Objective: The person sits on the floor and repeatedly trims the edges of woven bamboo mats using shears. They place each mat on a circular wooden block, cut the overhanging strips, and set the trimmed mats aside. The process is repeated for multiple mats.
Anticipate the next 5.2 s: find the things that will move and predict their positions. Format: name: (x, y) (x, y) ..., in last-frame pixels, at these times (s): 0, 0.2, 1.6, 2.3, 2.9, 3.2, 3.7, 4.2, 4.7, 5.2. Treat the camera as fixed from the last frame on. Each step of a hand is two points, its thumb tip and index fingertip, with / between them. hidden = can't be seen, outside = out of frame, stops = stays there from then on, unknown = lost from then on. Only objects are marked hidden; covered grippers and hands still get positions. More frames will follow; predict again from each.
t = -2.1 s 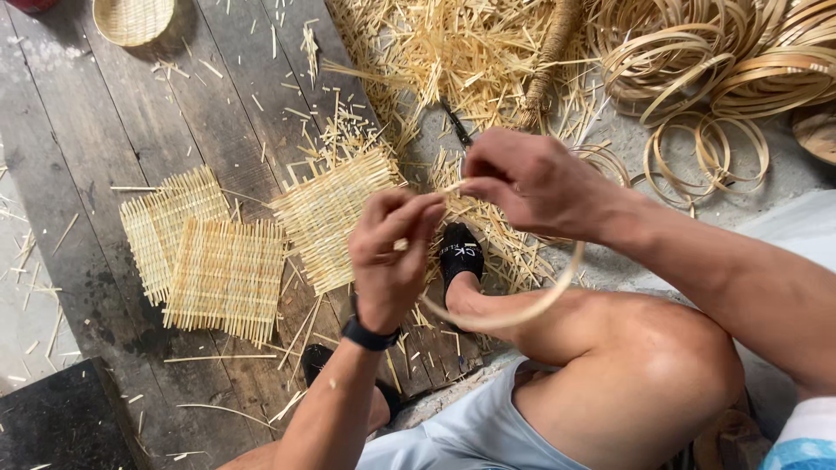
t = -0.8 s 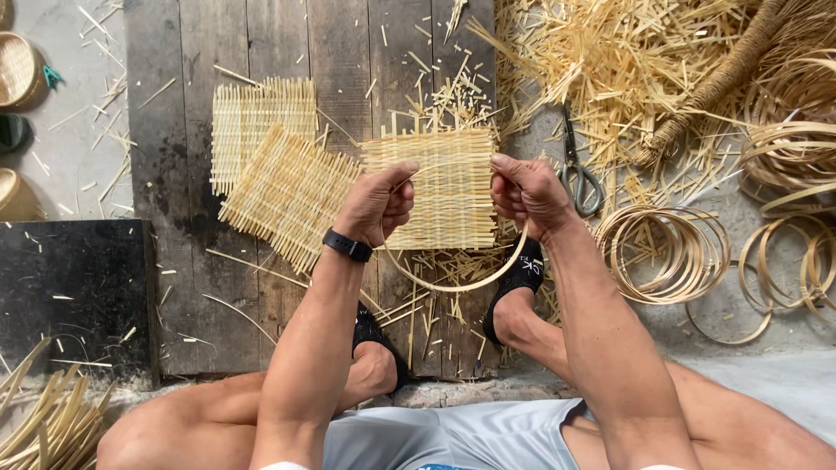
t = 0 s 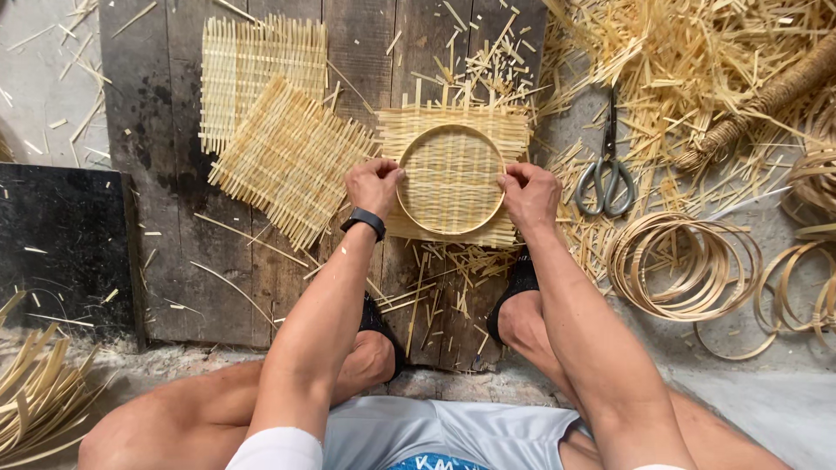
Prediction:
thin bamboo hoop: (451, 180) (451, 181) (449, 185) (456, 183) (457, 182) (455, 181) (455, 180) (452, 174) (476, 170) (465, 198)
woven bamboo mat: (452, 175) (452, 175) (452, 175) (456, 173) (457, 172) (456, 172) (462, 168) (453, 167) (481, 166) (477, 202)
left hand: (399, 171)/(396, 168) (399, 173)/(394, 168) (403, 173)/(395, 165) (452, 130)/(455, 123) (453, 136)/(453, 124) (453, 136)/(453, 124) (453, 129)/(451, 125) (455, 110)/(451, 116) (480, 177)/(465, 148) (480, 217)/(462, 175)
right hand: (502, 177)/(507, 169) (502, 179)/(507, 170) (495, 178)/(506, 166) (416, 237)/(422, 180) (423, 236)/(429, 218) (424, 230)/(431, 231) (423, 228)/(423, 183) (463, 115)/(462, 129) (672, 178)/(674, 182) (591, 198)/(619, 179)

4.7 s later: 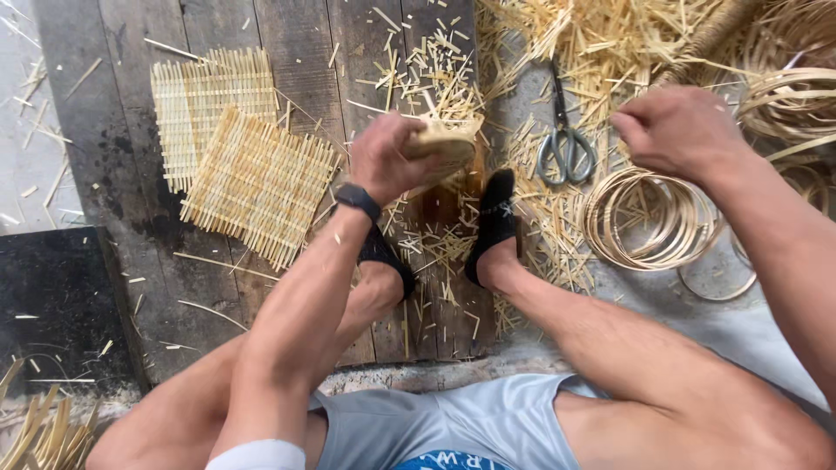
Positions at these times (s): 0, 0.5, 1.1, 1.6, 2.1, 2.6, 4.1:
thin bamboo hoop: (434, 151) (431, 182) (445, 166) (441, 168) (442, 176) (446, 179) (440, 184)
woven bamboo mat: (436, 146) (441, 184) (446, 165) (441, 167) (442, 173) stops
round wooden block: (440, 163) (437, 177) (448, 162) (444, 165) (445, 173) (449, 176) (443, 182)
metal shears: (562, 128) (567, 117) (557, 181) (512, 168) (512, 158) (502, 155) (501, 167)
left hand: (439, 158)/(419, 133) (448, 197)/(423, 160) (461, 203)/(474, 147) (463, 193)/(445, 139) (453, 210)/(469, 158) (465, 200)/(439, 144) (456, 218)/(447, 156)
right hand: (615, 124)/(621, 128) (554, 163)/(577, 140) (541, 182)/(563, 179) (529, 170)/(545, 168) (523, 162)/(548, 154) (522, 166)/(536, 149) (512, 172)/(532, 168)

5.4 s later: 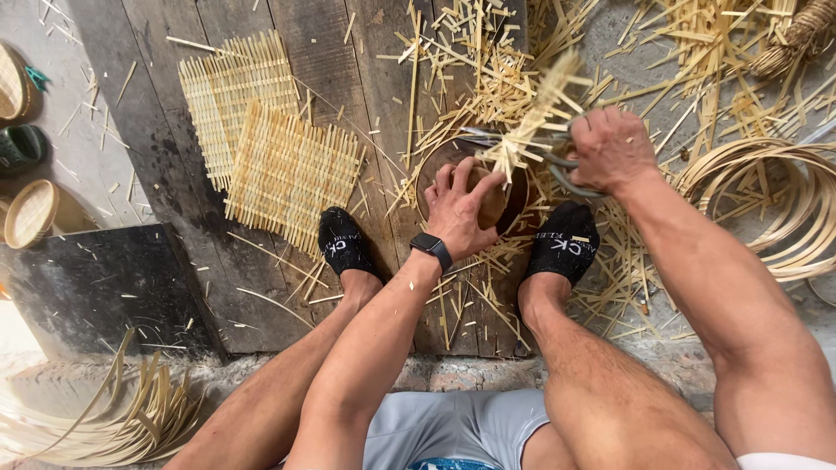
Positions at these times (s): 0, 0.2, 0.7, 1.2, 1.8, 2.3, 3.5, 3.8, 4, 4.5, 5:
thin bamboo hoop: (472, 187) (470, 188) (476, 192) (484, 194) (479, 193) (481, 194) (480, 189) (474, 187) (473, 187) (472, 185) (500, 144)
woven bamboo mat: (472, 184) hidden hidden hidden hidden hidden hidden hidden hidden hidden (494, 139)
round wooden block: (473, 189) (471, 189) (477, 191) (477, 191) (477, 191) (477, 191) (477, 191) (477, 191) (477, 191) (477, 191) (507, 155)
metal shears: (538, 146) (590, 125) (661, 96) (661, 96) (661, 96) (661, 96) (661, 98) (644, 162) (576, 176) (600, 127) (638, 107)
left hand: (487, 236)/(502, 178) (489, 235)/(503, 177) (454, 131)/(445, 133) (469, 126)/(458, 121) (442, 198)/(427, 184) (434, 191)/(430, 190) (433, 169)/(436, 168) (434, 157)/(433, 174) (436, 157)/(430, 176) (432, 156)/(429, 171) (467, 168)/(465, 140)
right hand: (568, 145)/(590, 136) (597, 131)/(623, 137) (521, 184)/(530, 174) (529, 179)/(539, 181) (555, 179)/(556, 182) (532, 197)/(543, 197) (642, 154)/(677, 121) (609, 198)/(639, 195) (575, 195)/(603, 170) (597, 151)/(629, 142) (488, 194)/(536, 128)

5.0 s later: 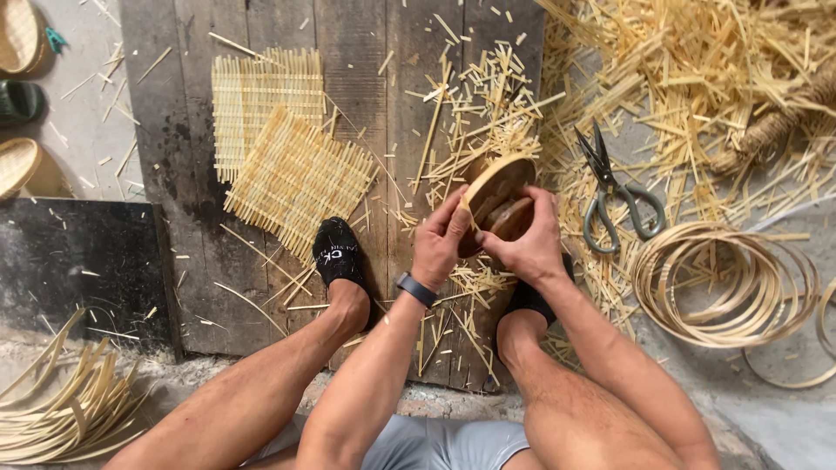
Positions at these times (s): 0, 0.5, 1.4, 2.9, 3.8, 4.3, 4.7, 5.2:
thin bamboo hoop: (496, 196) (398, 165) hidden hidden hidden hidden hidden hidden
woven bamboo mat: (491, 191) (398, 165) hidden hidden hidden hidden hidden hidden
round wooden block: (504, 206) (519, 226) (471, 196) hidden hidden hidden hidden hidden
woven bamboo mat: (299, 181) (299, 181) (299, 181) (477, 206) (460, 213) stops
thin bamboo hoop: hidden hidden hidden hidden (690, 311) (658, 336) (565, 419) (449, 175)
left hand: (466, 211)/(466, 187) (353, 169)/(369, 171) (443, 178)/(441, 161) (446, 259)/(432, 231) (375, 197)/(341, 174) (502, 207)/(501, 190) (480, 201)/(482, 291) (305, 180)/(354, 191)
right hand: (479, 237)/(527, 188) (554, 241)/(533, 209) (516, 198)/(495, 196) (526, 213)/(527, 205) (722, 295)/(748, 295) (702, 278)/(710, 268) (513, 319)/(503, 305) (647, 176)/(570, 188)

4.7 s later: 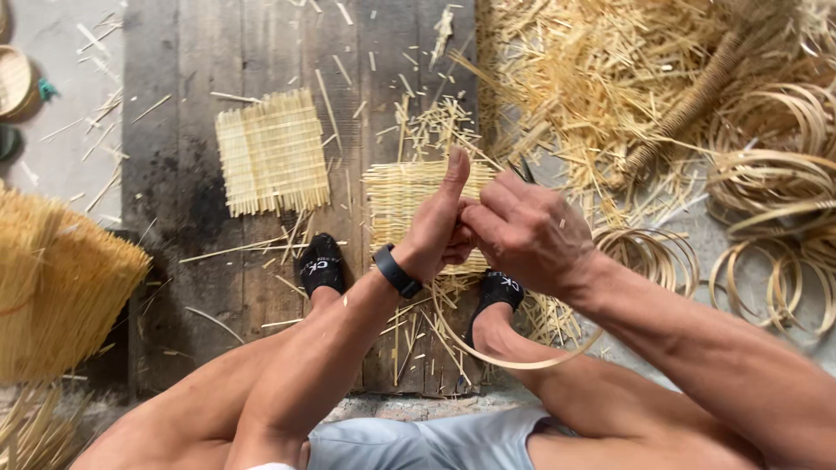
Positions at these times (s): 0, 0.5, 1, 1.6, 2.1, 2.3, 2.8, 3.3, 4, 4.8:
thin bamboo hoop: (519, 294) (431, 138) (437, 217) (447, 222) (430, 221) (429, 223) (429, 224) (432, 223) (429, 227) (433, 216)
left hand: (451, 154)/(455, 225) (330, 151)/(364, 161) (374, 154)/(363, 180) (389, 177)/(406, 198) (384, 219)/(380, 215) (385, 226)/(381, 218) (382, 228)/(380, 218) (385, 226)/(382, 213) (385, 217)/(384, 216) (425, 171)/(427, 173)
right hand: (478, 224)/(471, 211) (539, 122)/(503, 142) (500, 162)/(517, 200) (501, 174)/(495, 191) (474, 214)/(479, 210) (474, 215)/(477, 210) (473, 217)/(476, 213) (474, 214)/(477, 210) (432, 244)/(444, 193) (434, 178)/(439, 163)

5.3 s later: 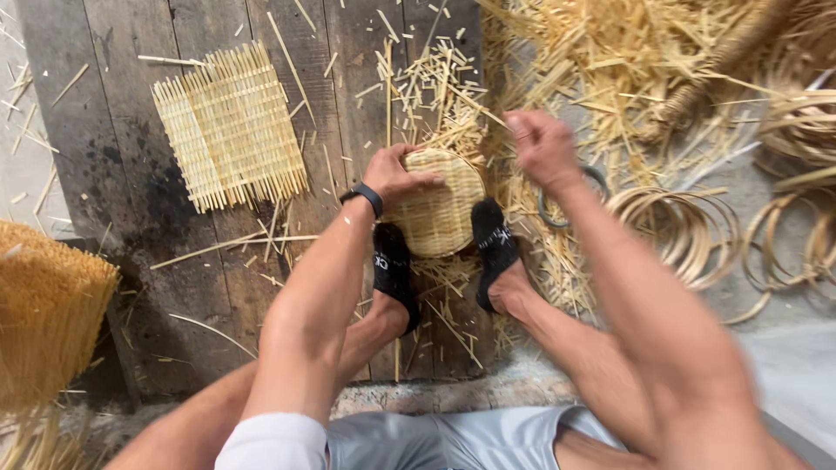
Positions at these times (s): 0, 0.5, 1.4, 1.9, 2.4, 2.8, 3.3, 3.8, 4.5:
round wooden block: hidden (438, 192) (438, 182) (455, 191) (455, 202) (450, 209) (444, 206) stops
metal shears: (568, 183) (569, 171) (549, 222) (524, 197) (522, 184) (514, 182) (510, 185) (506, 191) (513, 193)
woven bamboo mat: (438, 202) (440, 193) (438, 180) (451, 188) (450, 198) (445, 204) (441, 202) stops
thin bamboo hoop: (438, 202) (438, 198) (438, 183) (454, 191) (454, 201) (449, 207) (442, 206) stops
left hand: (441, 169)/(423, 151) (421, 237)/(434, 224) (473, 197)/(420, 151) (485, 219)/(447, 161) (474, 232)/(463, 166) (459, 242)/(471, 180) (468, 234)/(457, 174) (449, 251)/(474, 193) (473, 230)/(433, 178)
right hand: (505, 119)/(501, 119) (575, 200)/(578, 189) (536, 240)/(559, 226) (523, 215)/(554, 204) (532, 201)/(554, 193) (535, 200)/(549, 187) (528, 201)/(541, 187) (519, 207)/(541, 194) (526, 204)/(542, 198)

